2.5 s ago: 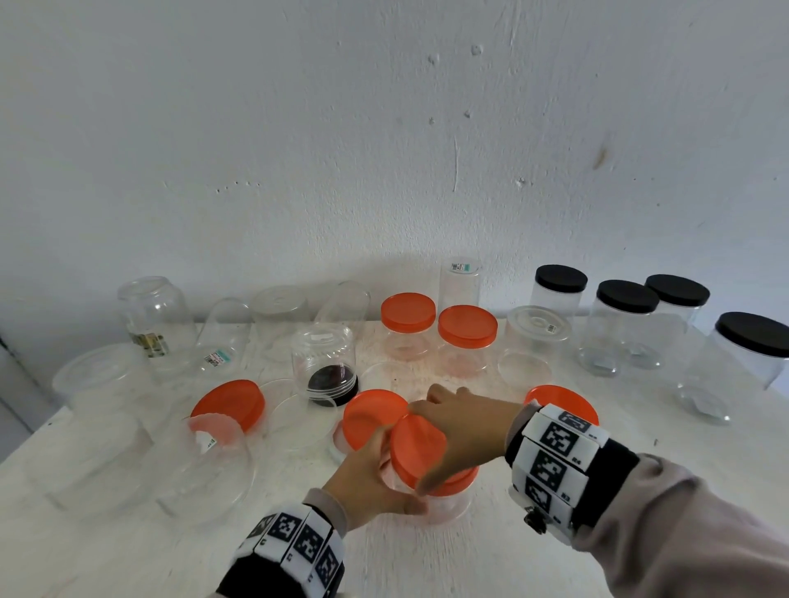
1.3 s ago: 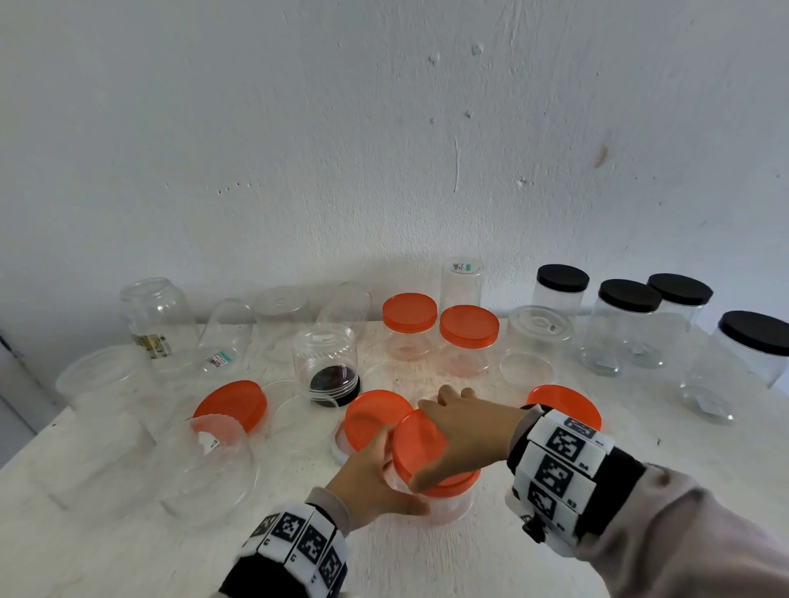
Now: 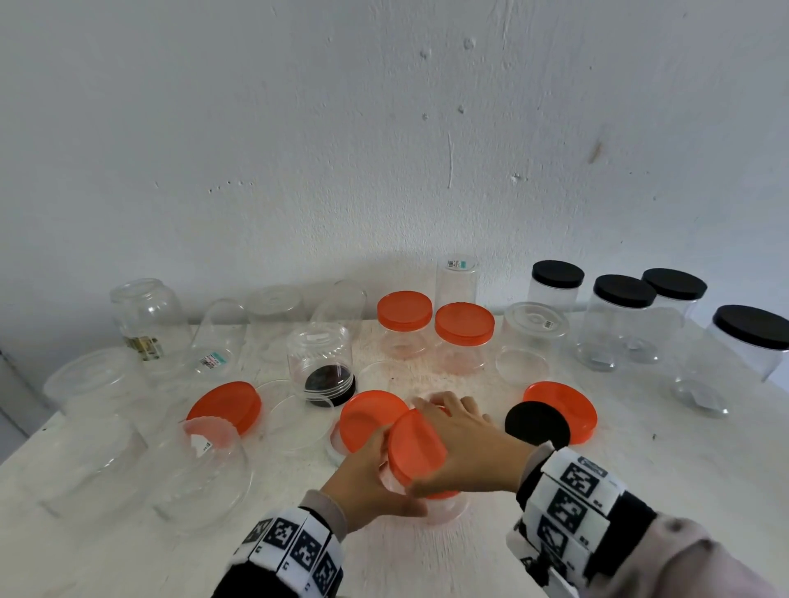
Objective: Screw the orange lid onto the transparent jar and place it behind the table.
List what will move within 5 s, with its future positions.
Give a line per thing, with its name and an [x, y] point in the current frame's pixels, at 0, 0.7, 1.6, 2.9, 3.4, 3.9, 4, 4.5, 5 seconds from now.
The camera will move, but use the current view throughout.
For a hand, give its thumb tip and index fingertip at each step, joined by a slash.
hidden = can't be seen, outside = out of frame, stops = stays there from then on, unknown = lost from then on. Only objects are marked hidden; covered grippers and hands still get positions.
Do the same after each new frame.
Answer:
orange lid: [427, 453] [426, 453] [425, 453] [440, 449] [462, 395] [506, 357] [510, 356] [491, 360] [488, 360]
short wide transparent jar: [432, 498] [430, 497] [430, 498] [437, 496] [464, 441] [497, 397] [499, 396] [487, 399] [486, 401]
wide-mouth transparent jar: [530, 344] [530, 344] [530, 344] [525, 337] [531, 336] [562, 319] [575, 324] [592, 328] [549, 330]
left hand: [432, 506]/[402, 417] [432, 511]/[403, 421] [432, 510]/[399, 417] [452, 508]/[403, 395] [476, 451]/[426, 356] [511, 401]/[471, 324] [515, 400]/[475, 322] [486, 399]/[445, 334] [409, 385]/[383, 364]
right hand: [400, 489]/[409, 397] [410, 487]/[414, 401] [412, 498]/[412, 399] [502, 334]/[535, 298] [516, 336]/[556, 305] [541, 339]/[592, 307] [554, 344]/[610, 309] [578, 346]/[632, 313] [577, 352]/[580, 309]

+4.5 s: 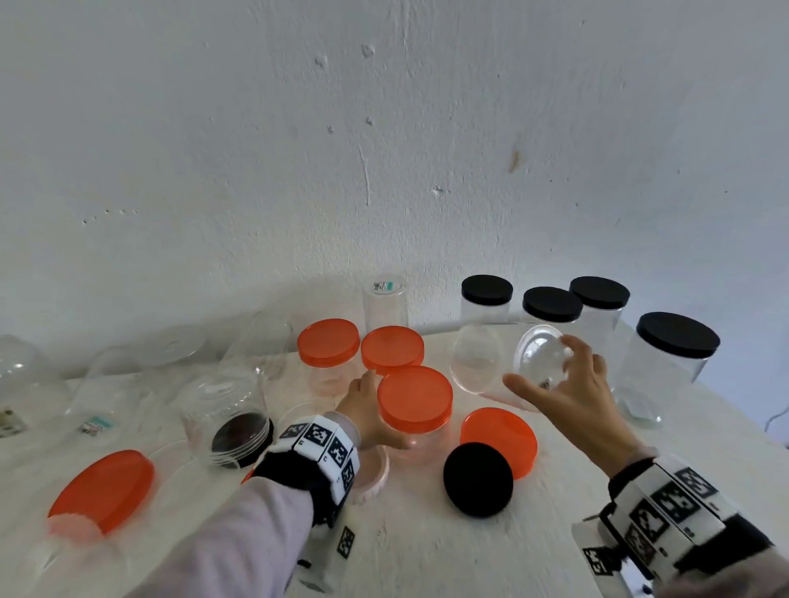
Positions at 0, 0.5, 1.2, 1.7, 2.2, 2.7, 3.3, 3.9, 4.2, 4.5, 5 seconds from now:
wide-mouth transparent jar: [509, 361] [453, 377] [391, 475] [364, 511] [307, 549] [303, 557] [318, 566] outside outside outside outside
translucent white lid: [302, 418] hidden hidden [301, 408] [264, 438] [296, 493] [323, 501] [293, 523] [289, 523] [293, 516] [293, 514]
left hand: [414, 441]/[371, 368] [336, 428]/[307, 405] [337, 421]/[309, 424] [323, 397]/[288, 376] [285, 450]/[273, 392] [325, 513]/[302, 423] [351, 540]/[319, 431] [312, 595]/[295, 470] outside/[295, 480] [315, 588]/[293, 487] [313, 590]/[293, 486]
right hand: [501, 378]/[556, 334] [493, 392]/[497, 339] [422, 495]/[440, 448] [382, 516]/[405, 481] [338, 596]/[345, 468] [320, 597]/[326, 457] outside/[328, 477] [318, 569]/[257, 471] [304, 574]/[256, 481] [274, 591]/[272, 455] [269, 579]/[290, 455]

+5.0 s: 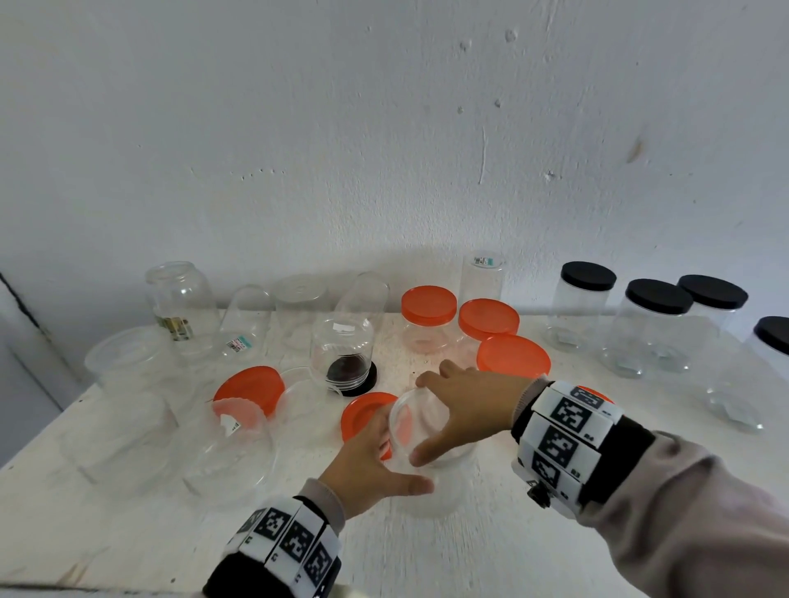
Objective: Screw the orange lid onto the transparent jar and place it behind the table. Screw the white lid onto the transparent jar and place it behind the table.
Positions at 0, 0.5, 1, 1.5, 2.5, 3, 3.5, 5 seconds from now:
wide-mouth transparent jar: [427, 476] [427, 476] [426, 476] [426, 474] [472, 449] [472, 423] [472, 394] [365, 309]
translucent white lid: [422, 427] [421, 427] [424, 430] [425, 427] [482, 421] [480, 400] [478, 374] [366, 288]
tall squarish transparent jar: [361, 303] [361, 303] [361, 303] [361, 303] [367, 293] [366, 274] [364, 256] [288, 291]
left hand: [436, 487]/[416, 408] [437, 487]/[417, 408] [442, 486]/[416, 409] [447, 486]/[419, 403] [397, 305]/[380, 294] unknown
right hand: [410, 467]/[412, 385] [408, 466]/[411, 386] [419, 469]/[394, 387] [404, 460]/[406, 379] [474, 474]/[471, 406] unknown

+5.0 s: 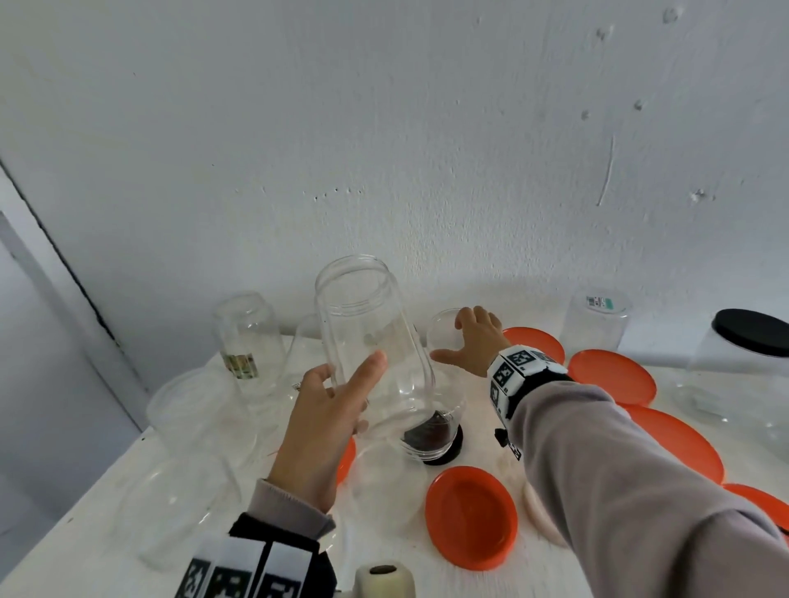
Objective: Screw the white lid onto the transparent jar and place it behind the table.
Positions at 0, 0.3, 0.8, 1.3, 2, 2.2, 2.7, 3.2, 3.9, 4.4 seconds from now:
tall squarish transparent jar: [374, 348] [383, 356] [453, 417] [516, 497] [639, 572] [644, 569] outside outside outside outside
pale pinkish-white lid: [542, 512] [542, 512] [542, 512] [570, 511] [681, 425] [661, 446] [607, 473] stops
left hand: [381, 355]/[348, 355] [390, 365]/[358, 363] [461, 413]/[424, 404] [503, 489]/[467, 450] outside/[545, 484] outside/[548, 481] [657, 593]/[584, 464] [653, 587]/[593, 472] [652, 591]/[596, 475] [652, 586]/[583, 463]
right hand: [433, 353]/[460, 322] [452, 348]/[466, 325] [506, 484]/[516, 426] [565, 559]/[543, 464] [670, 468]/[654, 369] [666, 508]/[629, 394] [641, 550]/[552, 421] [629, 560]/[547, 431] [602, 562]/[555, 440] [622, 562]/[543, 444]

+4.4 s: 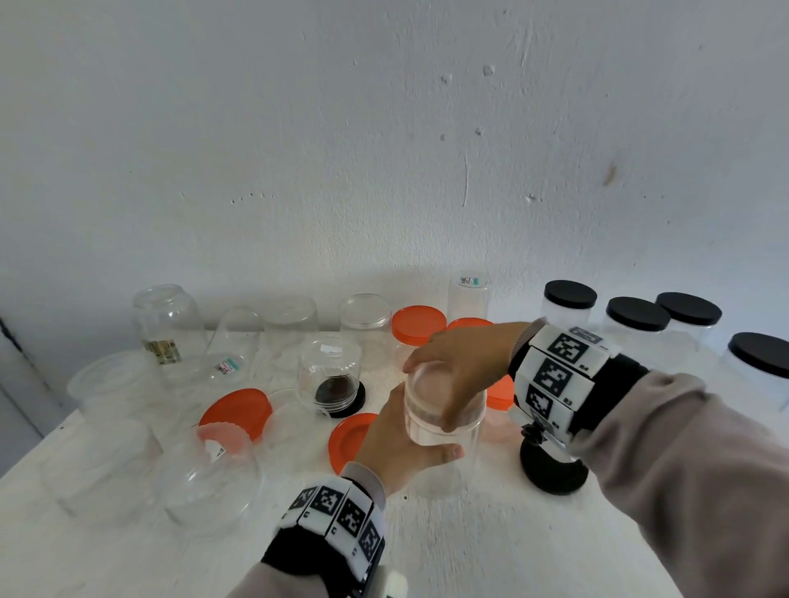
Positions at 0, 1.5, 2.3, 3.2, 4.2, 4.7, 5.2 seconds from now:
tall squarish transparent jar: [441, 439] [441, 440] [427, 385] [410, 351] [412, 365] stops
pale pinkish-white lid: [443, 390] [441, 393] [428, 344] [409, 320] stops
slim transparent jar with sticker: [469, 296] [469, 296] [469, 296] [470, 290] [606, 371] [646, 420] [596, 457]
black lid: [552, 464] [552, 464] [552, 464] [552, 464] [552, 464] [549, 462] [494, 432]
left hand: [464, 450]/[429, 381] [464, 453]/[427, 385] [447, 391]/[417, 340] [426, 361]/[391, 313] [512, 451]/[488, 426] [569, 492]/[555, 423] [533, 455]/[505, 407]
right hand: [437, 429]/[399, 370] [412, 425]/[400, 369] [458, 304]/[467, 287] [465, 298]/[477, 253] [635, 398]/[646, 356] [698, 455]/[676, 451] [629, 537]/[601, 454]

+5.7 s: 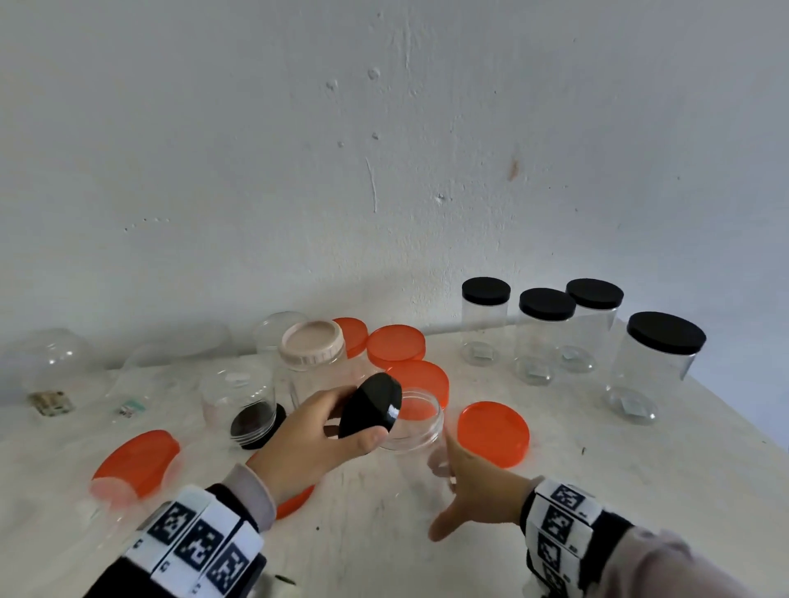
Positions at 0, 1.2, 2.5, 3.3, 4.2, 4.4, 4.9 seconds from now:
slim transparent jar with sticker: [413, 462] [400, 490] stops
black lid: [370, 406] [401, 425] stops
left hand: [393, 428]/[376, 396] [411, 487]/[379, 391] [413, 482]/[387, 414] stops
right hand: [422, 534]/[435, 418] [405, 465]/[403, 366] [360, 457]/[387, 407] [395, 471]/[359, 402] [364, 462]/[385, 413] [365, 464]/[383, 408] [360, 459]/[386, 407]

